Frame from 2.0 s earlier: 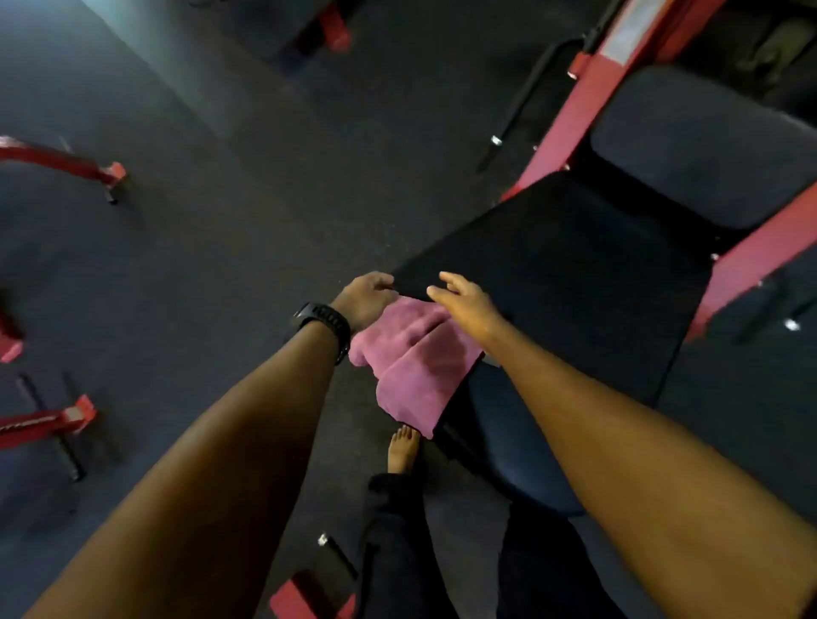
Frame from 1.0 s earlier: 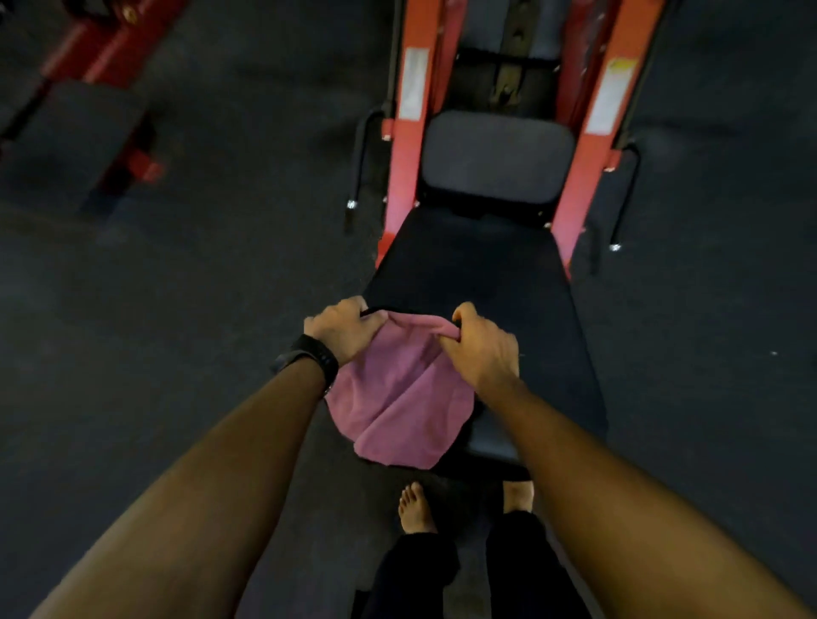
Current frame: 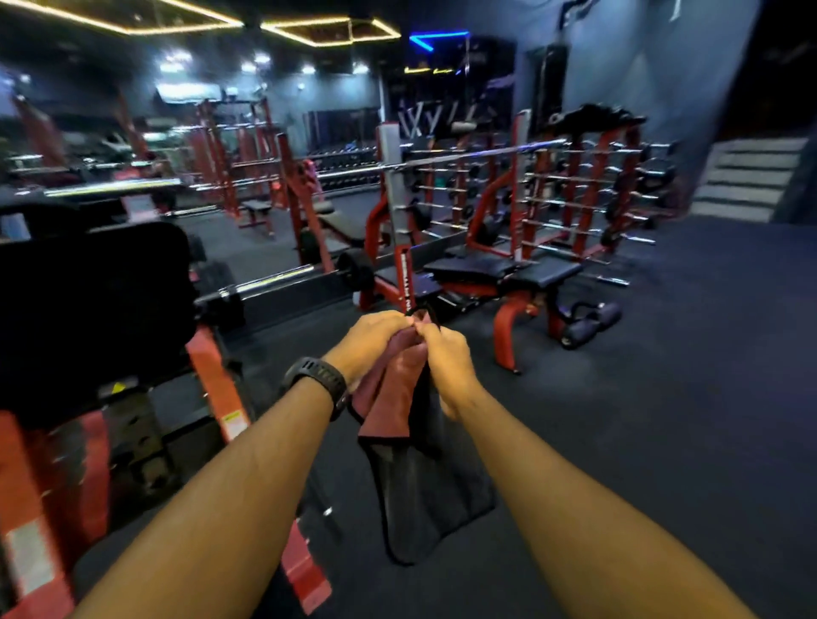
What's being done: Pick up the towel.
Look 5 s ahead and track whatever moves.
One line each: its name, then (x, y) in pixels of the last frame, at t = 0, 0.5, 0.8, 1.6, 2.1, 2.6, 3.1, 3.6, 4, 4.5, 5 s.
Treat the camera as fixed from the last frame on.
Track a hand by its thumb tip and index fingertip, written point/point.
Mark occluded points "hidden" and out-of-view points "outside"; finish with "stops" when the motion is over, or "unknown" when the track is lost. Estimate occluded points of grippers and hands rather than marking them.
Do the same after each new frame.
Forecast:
pink and grey towel: (415, 434) (556, 340) (619, 315) (733, 284) outside outside outside outside outside outside outside
left hand: (414, 324)/(419, 332) (591, 311)/(588, 285) (608, 254)/(637, 250) (720, 195)/(749, 223) outside outside outside outside outside outside outside
right hand: (417, 328)/(405, 335) (604, 274)/(589, 275) (643, 242)/(656, 248) outside/(798, 216) outside outside outside outside outside outside outside

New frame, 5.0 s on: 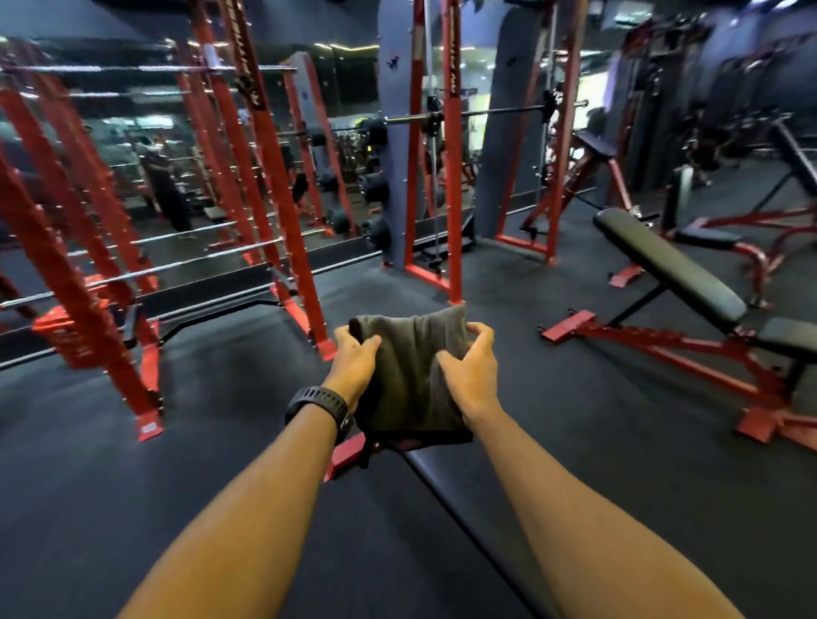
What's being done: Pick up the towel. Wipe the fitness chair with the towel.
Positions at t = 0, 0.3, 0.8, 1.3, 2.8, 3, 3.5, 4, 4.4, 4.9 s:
pink and grey towel: (410, 378) (453, 345) (512, 389) (586, 535) (625, 569) (593, 585) (588, 587) (587, 574) (636, 588) (646, 599)
left hand: (375, 333)/(361, 329) (446, 306)/(449, 314) (505, 355)/(520, 365) (541, 494)/(549, 482) (560, 535)/(570, 510) stops
right hand: (443, 349)/(462, 331) (442, 332)/(458, 317) (502, 391)/(534, 356) (564, 539)/(604, 517) (606, 549)/(638, 542) (561, 577)/(588, 552) (555, 581)/(581, 555) (561, 567)/(582, 541) (616, 567)/(649, 557) (628, 575)/(663, 570)

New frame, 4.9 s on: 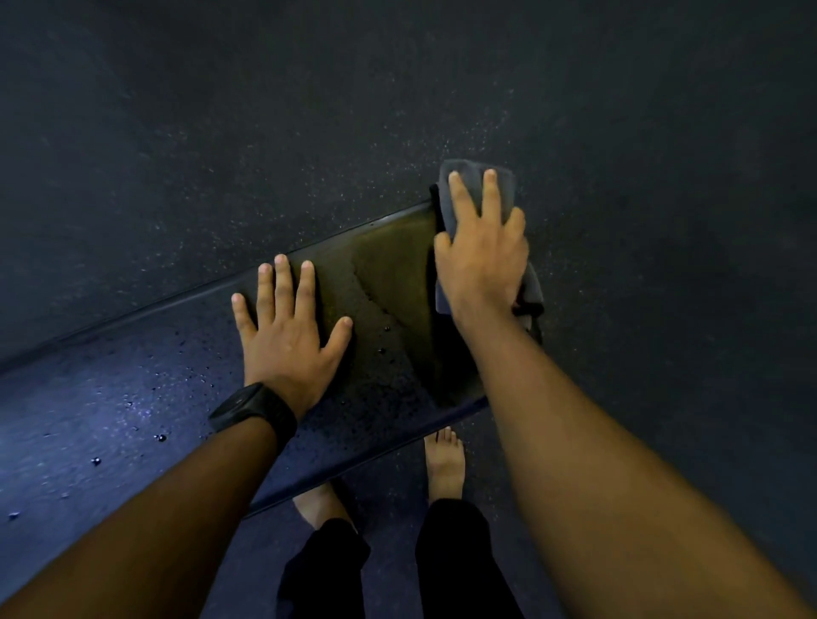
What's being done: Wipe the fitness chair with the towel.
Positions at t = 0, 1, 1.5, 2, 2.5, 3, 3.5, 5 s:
pink and grey towel: (484, 234) (439, 275) (403, 300) (392, 279) (348, 266) (331, 284) (349, 340) (261, 452)
left hand: (345, 315)/(301, 262) (328, 328)/(286, 275) (295, 344)/(251, 290) (279, 363)/(230, 309) (253, 373)/(203, 320) (239, 375)/(194, 323) (223, 399)/(182, 345) (128, 438)/(85, 394)
right hand: (440, 233)/(461, 169) (393, 284)/(408, 216) (354, 312)/(371, 244) (346, 290)/(361, 222) (302, 273)/(308, 208) (290, 293)/(293, 226) (311, 349)/(310, 282) (243, 485)/(208, 425)

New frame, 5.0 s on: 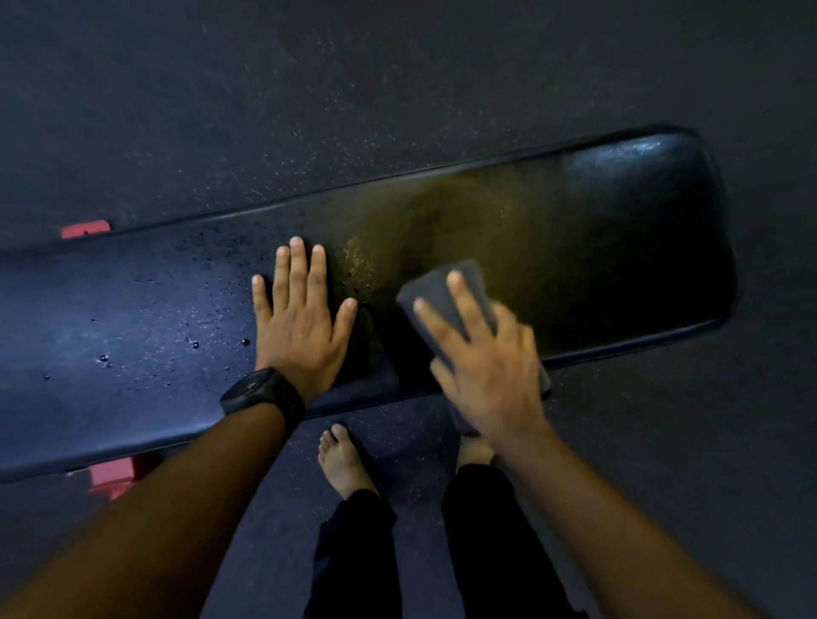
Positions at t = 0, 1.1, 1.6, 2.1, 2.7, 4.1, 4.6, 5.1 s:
pink and grey towel: (466, 332) (442, 256) (428, 331) (379, 363) (357, 320) (184, 303) (176, 280) (166, 268)
left hand: (344, 295)/(311, 247) (293, 300)/(255, 254) (278, 311)/(248, 264) (249, 326)/(223, 277) (221, 330)/(195, 281) (140, 350)/(126, 299) (106, 341)/(82, 295) (74, 356)/(55, 308)
right hand: (436, 360)/(428, 295) (402, 264)/(414, 193) (396, 346)/(398, 276) (355, 393)/(334, 326) (329, 331)/(317, 263) (151, 327)/(117, 264) (144, 293)/(114, 230) (123, 272)/(105, 205)

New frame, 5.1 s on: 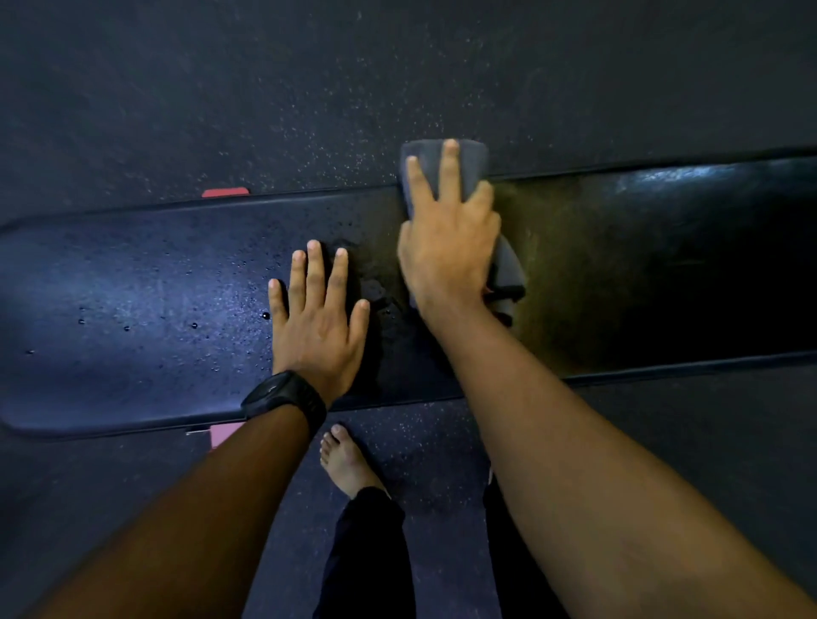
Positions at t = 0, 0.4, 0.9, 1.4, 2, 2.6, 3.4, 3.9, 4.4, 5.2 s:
pink and grey towel: (454, 223) (478, 294) (424, 344) (339, 343) (330, 356) (313, 353) (284, 237) (276, 287) (246, 331) (162, 251)
left hand: (359, 299)/(334, 251) (340, 304)/(316, 255) (303, 306)/(286, 259) (256, 297)/(237, 251) (225, 306)/(209, 256) (216, 313)/(196, 259) (173, 311)/(156, 258) (149, 312)/(132, 260) (115, 316)/(94, 264) (89, 322)/(58, 263)
right hand: (408, 223)/(419, 155) (438, 302)/(449, 232) (393, 367)/(384, 300) (300, 375)/(280, 311) (292, 384)/(283, 314) (281, 377)/(269, 307) (243, 238)/(250, 170) (243, 290)/(245, 224) (217, 340)/(215, 274) (130, 254)/(120, 183)

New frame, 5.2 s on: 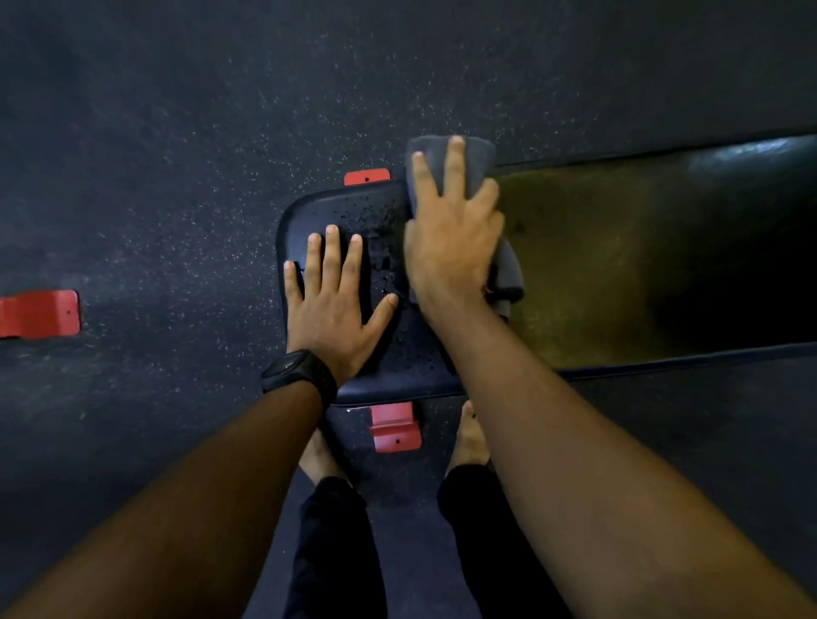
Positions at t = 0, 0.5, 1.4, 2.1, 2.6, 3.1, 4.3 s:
pink and grey towel: (457, 219) (455, 239) (401, 320) (366, 257) (359, 300) (377, 305) (357, 248)
left hand: (386, 292)/(350, 237) (352, 301)/(320, 243) (331, 353)/(282, 254) (330, 400)/(280, 271) (323, 408)/(276, 287) (334, 413)/(275, 299) (318, 375)/(276, 273)
right hand: (421, 225)/(430, 152) (418, 241)/(432, 175) (369, 338)/(362, 273) (324, 258)/(341, 188) (318, 305)/(330, 238) (338, 310)/(351, 245) (317, 250)/(322, 182)

